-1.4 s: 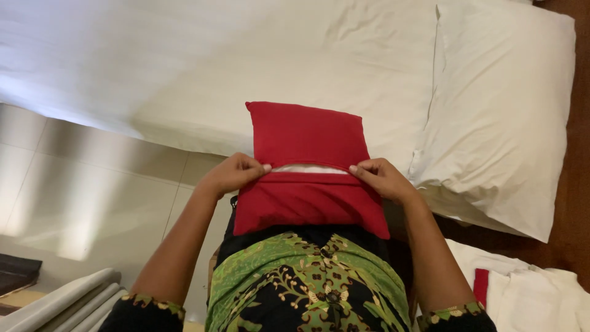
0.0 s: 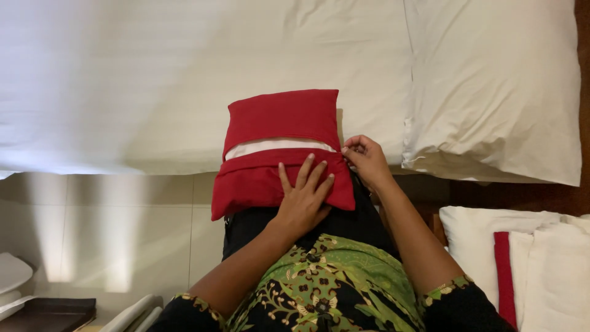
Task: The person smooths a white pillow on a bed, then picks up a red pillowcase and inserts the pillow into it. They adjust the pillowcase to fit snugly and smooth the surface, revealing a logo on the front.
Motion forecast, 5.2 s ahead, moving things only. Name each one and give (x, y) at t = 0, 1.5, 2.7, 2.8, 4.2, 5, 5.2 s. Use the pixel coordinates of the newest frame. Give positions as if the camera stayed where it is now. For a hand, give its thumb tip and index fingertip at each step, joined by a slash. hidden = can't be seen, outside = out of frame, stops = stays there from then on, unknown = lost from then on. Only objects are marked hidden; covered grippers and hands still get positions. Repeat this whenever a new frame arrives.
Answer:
red cushion with logo: (283, 152) (285, 165) (282, 160) (282, 159) (291, 166) stops
left hand: (325, 204)/(333, 176) (327, 181)/(330, 162) (309, 170)/(309, 173) (305, 171)/(305, 173) (230, 188)/(231, 189) (252, 186)/(252, 178) (247, 176)/(251, 180)
right hand: (342, 151)/(343, 145) (345, 188)/(343, 177) (326, 184)/(329, 190) (328, 186)/(332, 192) (304, 175)/(299, 174) (281, 169)/(282, 171) (285, 161)/(291, 168)

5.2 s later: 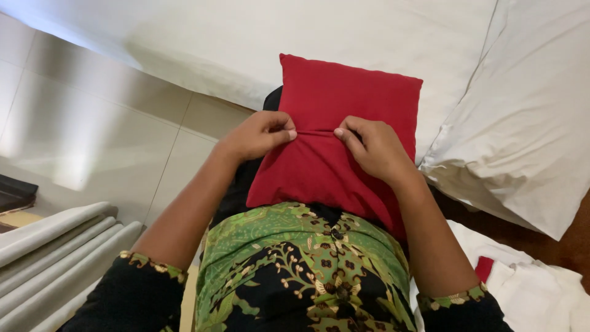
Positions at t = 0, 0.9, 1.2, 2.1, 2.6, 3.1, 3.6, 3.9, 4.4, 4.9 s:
red cushion with logo: (339, 136) (339, 142) (339, 148) (340, 137) (341, 140) (342, 138) (335, 142) (341, 139) (339, 141) (332, 152)
left hand: (289, 133)/(292, 138) (272, 138)/(274, 143) (276, 146)/(274, 151) (285, 139)/(287, 137) (329, 151)/(342, 122) (334, 168)/(337, 138) (330, 165)/(322, 123) (344, 145)/(348, 118) (283, 155)/(261, 136) (279, 191)/(257, 140)
right hand: (342, 133)/(343, 142) (409, 150)/(406, 152) (401, 158)/(401, 159) (386, 145)/(388, 146) (389, 147)/(389, 141) (324, 117)/(323, 89) (389, 100)/(394, 90) (349, 107)/(355, 79) (395, 152)/(411, 139) (396, 176)/(404, 156)

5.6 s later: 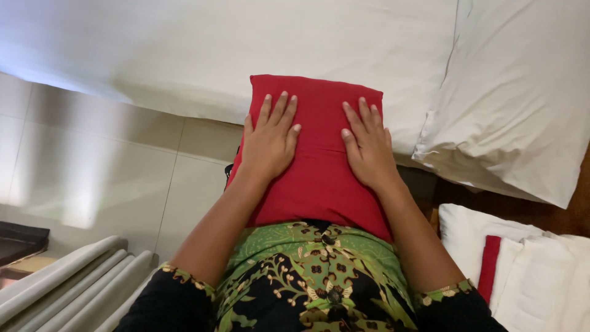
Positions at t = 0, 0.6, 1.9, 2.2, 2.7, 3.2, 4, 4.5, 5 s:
red cushion with logo: (315, 150) (320, 162) (322, 149) (317, 153) (317, 158) (321, 155) (316, 162) stops
left hand: (296, 129)/(296, 102) (265, 136)/(253, 130) (287, 105)/(279, 71) (313, 130)/(307, 101) (305, 144)/(296, 116) (310, 107)/(310, 99) (304, 104)/(300, 98) (316, 109)/(315, 99) (283, 104)/(276, 98)
right hand: (345, 134)/(343, 108) (372, 145)/(385, 120) (380, 111)/(375, 84) (316, 128)/(319, 104) (344, 148)/(361, 121) (326, 105)/(322, 98) (325, 110)/(323, 100) (322, 110)/(318, 95) (336, 109)/(347, 101)

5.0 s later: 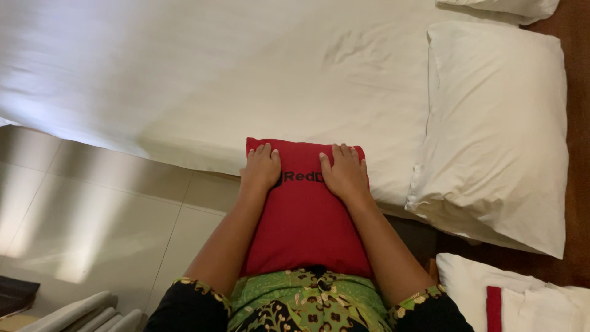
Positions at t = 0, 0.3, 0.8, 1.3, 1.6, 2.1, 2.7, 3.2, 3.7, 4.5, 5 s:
red cushion with logo: (308, 203) (301, 195) (304, 196) (310, 191) (320, 193) (317, 195) (317, 199) (327, 194) (336, 200) (332, 200) (338, 200)
left hand: (275, 151)/(269, 146) (295, 158)/(292, 146) (280, 162)/(270, 144) (279, 163)/(274, 147) (287, 164)/(276, 148) (344, 168)/(343, 152) (289, 135)/(284, 128) (317, 175)/(318, 155) (287, 183)/(280, 171) (279, 186)/(271, 177) (316, 175)/(316, 157)
right hand: (322, 155)/(332, 147) (304, 159)/(301, 146) (310, 163)/(313, 141) (335, 172)/(335, 153) (367, 174)/(362, 159) (367, 175)/(365, 161) (358, 156)/(360, 150) (327, 173)/(321, 155) (354, 178)/(361, 159) (366, 188)/(376, 171) (343, 183)/(345, 164)

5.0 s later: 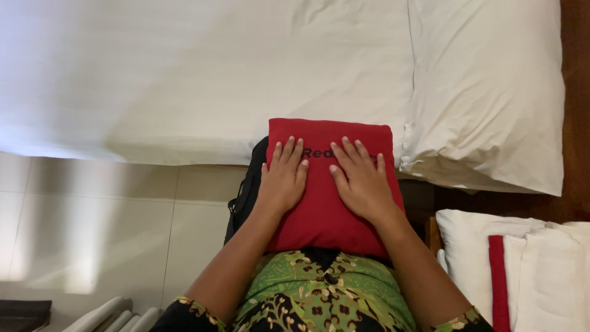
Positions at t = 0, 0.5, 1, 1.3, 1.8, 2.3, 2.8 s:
red cushion with logo: (332, 184) (326, 183) (328, 186) (326, 188) (322, 182) stops
left hand: (304, 162)/(302, 141) (308, 181)/(300, 150) (298, 154)/(292, 138) (281, 174)/(271, 157) (305, 192)/(303, 162) (311, 198)/(308, 164) (310, 220)/(304, 178)
right hand: (334, 166)/(334, 144) (340, 177)/(344, 151) (357, 164)/(360, 143) (360, 177)/(370, 153) (343, 192)/(342, 161) (334, 198)/(344, 162) (335, 217)/(346, 181)

